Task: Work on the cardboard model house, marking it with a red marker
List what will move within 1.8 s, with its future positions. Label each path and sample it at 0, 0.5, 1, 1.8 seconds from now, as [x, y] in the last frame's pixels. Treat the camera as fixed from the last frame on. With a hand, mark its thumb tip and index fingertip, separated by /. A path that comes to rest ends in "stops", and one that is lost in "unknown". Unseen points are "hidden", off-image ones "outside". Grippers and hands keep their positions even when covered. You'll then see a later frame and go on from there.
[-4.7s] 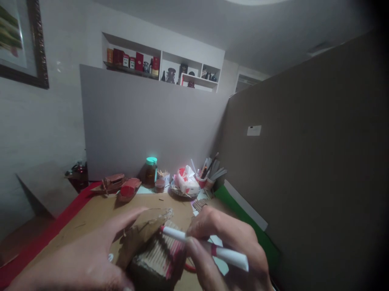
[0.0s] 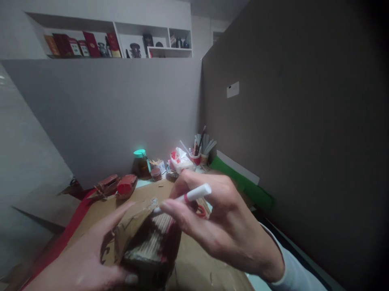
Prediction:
red marker with white barrel: [184, 199] [177, 210] [183, 190] [183, 199]
left hand: [145, 264]/[155, 199] [143, 276]/[149, 202] [145, 263]/[149, 199] [148, 263]/[153, 201]
right hand: [162, 199]/[180, 218] [160, 205]/[191, 236] [171, 185]/[187, 209] [167, 197]/[181, 221]

